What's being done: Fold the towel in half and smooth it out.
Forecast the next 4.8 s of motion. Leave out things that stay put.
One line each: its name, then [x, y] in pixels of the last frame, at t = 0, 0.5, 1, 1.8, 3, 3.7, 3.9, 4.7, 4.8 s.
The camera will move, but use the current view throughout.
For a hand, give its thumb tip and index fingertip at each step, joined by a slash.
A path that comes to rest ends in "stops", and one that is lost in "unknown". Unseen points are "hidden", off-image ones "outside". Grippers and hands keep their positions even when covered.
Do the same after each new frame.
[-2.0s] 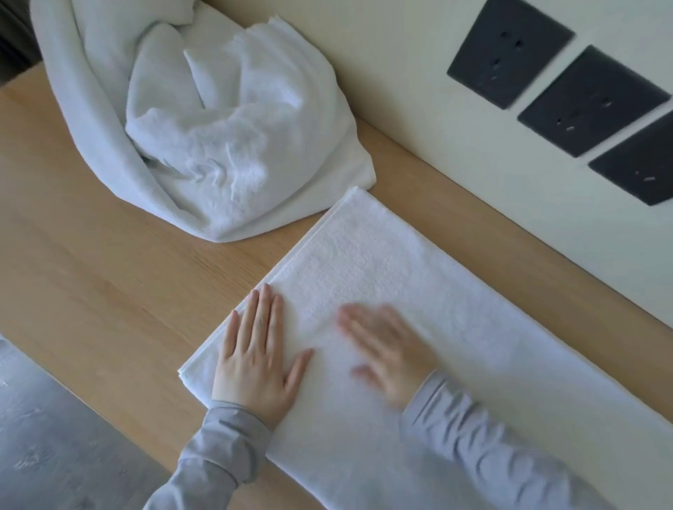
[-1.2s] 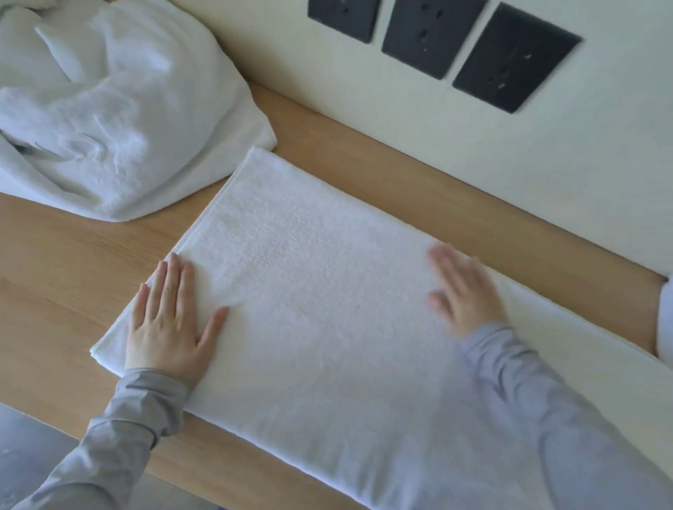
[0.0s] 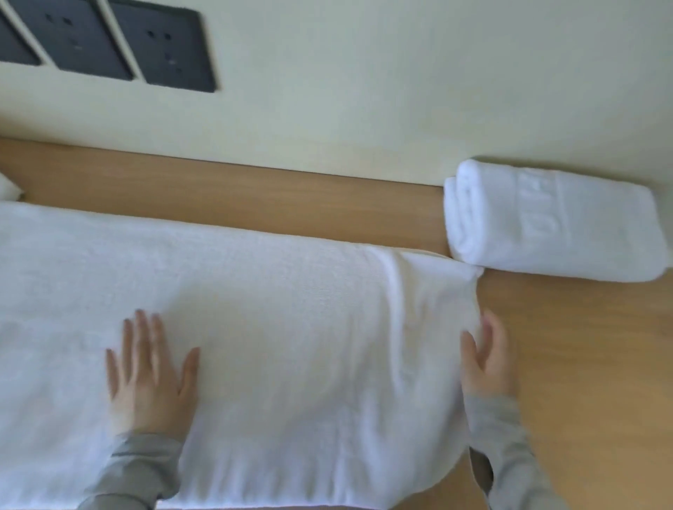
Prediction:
white bath towel with embossed lettering: [158, 347] [225, 359] [218, 358] [199, 367] stops
left hand: [196, 349]/[153, 320] [318, 330]/[284, 295] [318, 331]/[285, 294] [245, 325]/[230, 289] [310, 364]/[289, 331] [302, 387]/[281, 346] stops
right hand: [461, 333]/[479, 313] [440, 418]/[448, 411] [476, 452]/[484, 456] [268, 408]/[286, 366] [452, 307]/[466, 280] [436, 288]/[442, 258] [365, 375]/[365, 328] [451, 460]/[451, 409] [465, 426]/[470, 382]

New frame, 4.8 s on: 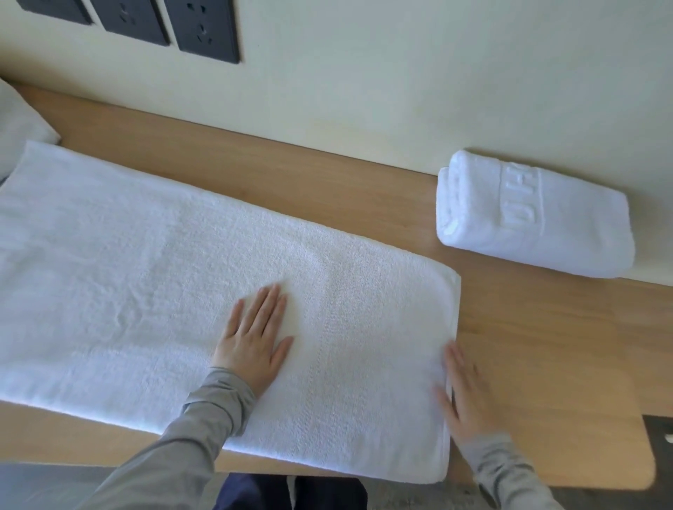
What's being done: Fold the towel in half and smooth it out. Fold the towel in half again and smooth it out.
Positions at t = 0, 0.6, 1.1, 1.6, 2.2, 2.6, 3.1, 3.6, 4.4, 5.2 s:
white bath towel with embossed lettering: [200, 305] [200, 305] [253, 330] [286, 320] [186, 300] [85, 285] [73, 281] [54, 279] stops
left hand: [291, 328]/[277, 300] [321, 382]/[280, 366] [376, 435]/[335, 473] [384, 424]/[391, 423] [2, 463]/[57, 440] outside outside outside outside outside
right hand: [431, 379]/[441, 345] [427, 271]/[426, 247] [426, 284]/[432, 252] [440, 244]/[440, 236] [247, 94]/[251, 87] [23, 122]/[23, 126] [73, 166]/[74, 157] [41, 145]/[64, 146] [11, 212]/outside [15, 156]/[26, 132]

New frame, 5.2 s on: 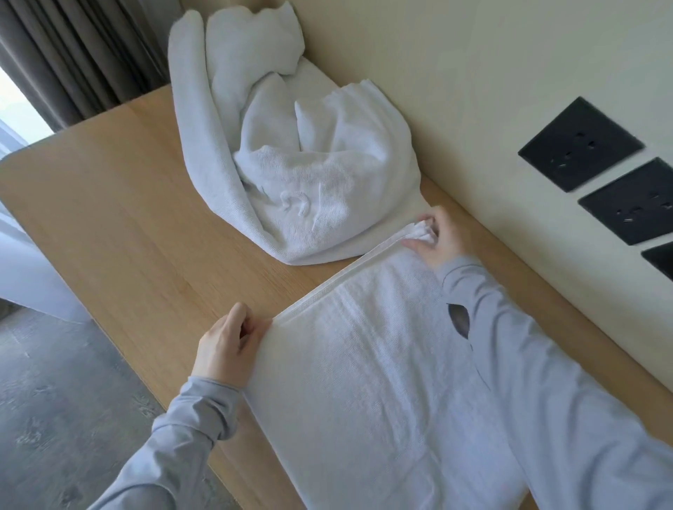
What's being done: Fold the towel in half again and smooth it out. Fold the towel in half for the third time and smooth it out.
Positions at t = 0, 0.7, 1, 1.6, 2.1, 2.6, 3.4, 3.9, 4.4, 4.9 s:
white bath towel with embossed lettering: [379, 373] [395, 389] [395, 389] [395, 389] [395, 389] [395, 389] [417, 415] [506, 481] [512, 491] [517, 502]
left hand: [263, 327]/[244, 335] [350, 365]/[325, 321] [353, 355]/[325, 316] [352, 347]/[326, 301] [353, 350]/[323, 303] [440, 506]/[400, 441] [327, 397]/[311, 422] [474, 379]/[456, 326] [465, 505]/[454, 429] outside/[408, 485]
right hand: [400, 240]/[418, 223] [461, 284]/[468, 257] [376, 409]/[365, 363] [391, 330]/[394, 292] [500, 386]/[499, 337] [517, 433]/[510, 382] [499, 339]/[513, 327] outside outside outside

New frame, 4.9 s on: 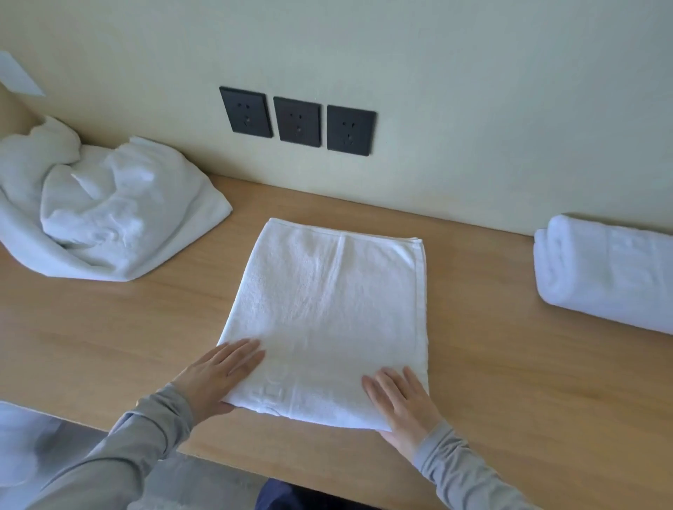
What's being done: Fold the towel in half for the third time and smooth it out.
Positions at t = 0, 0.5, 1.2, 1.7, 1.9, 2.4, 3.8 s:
white bath towel with embossed lettering: [331, 326] [327, 317] [331, 277] [330, 271] [329, 272] stops
left hand: [224, 442]/[255, 357] [238, 338]/[241, 331] [279, 224]/[274, 231] [273, 222]/[273, 233] [278, 222]/[274, 229] [328, 241]/[326, 221] [325, 296]/[320, 269]
right hand: [389, 456]/[375, 396] [395, 368]/[382, 343] [401, 243]/[408, 250] [402, 254]/[416, 251] [401, 252]/[417, 249] [359, 244]/[367, 232] [344, 289]/[360, 268]

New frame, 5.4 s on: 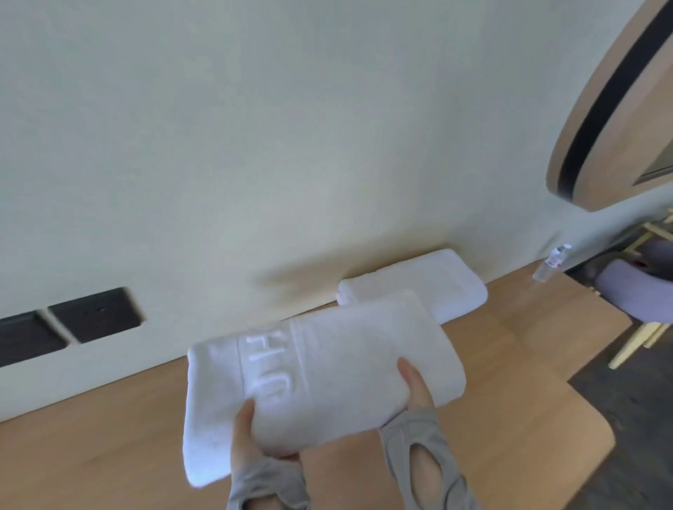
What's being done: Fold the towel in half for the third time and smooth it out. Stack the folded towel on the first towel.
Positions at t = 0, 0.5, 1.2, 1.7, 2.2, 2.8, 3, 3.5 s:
white bath towel with embossed lettering: hidden [438, 224] [422, 277] [418, 281] [424, 274] stops

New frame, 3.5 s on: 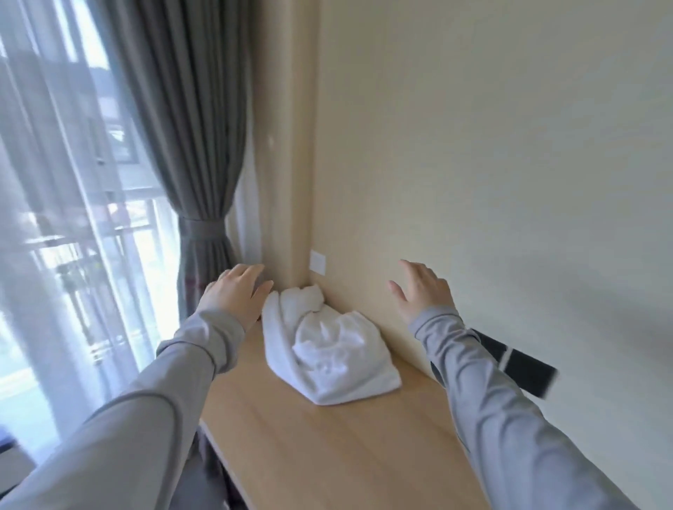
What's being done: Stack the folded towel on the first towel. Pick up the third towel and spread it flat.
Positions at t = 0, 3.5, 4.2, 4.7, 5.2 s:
white towel with large Hotel logo: [324, 347] outside outside outside outside
left hand: [267, 279]/[261, 264] [457, 458]/[448, 431] [409, 455]/[389, 452] [376, 416]/[356, 404] [379, 417]/[366, 399]

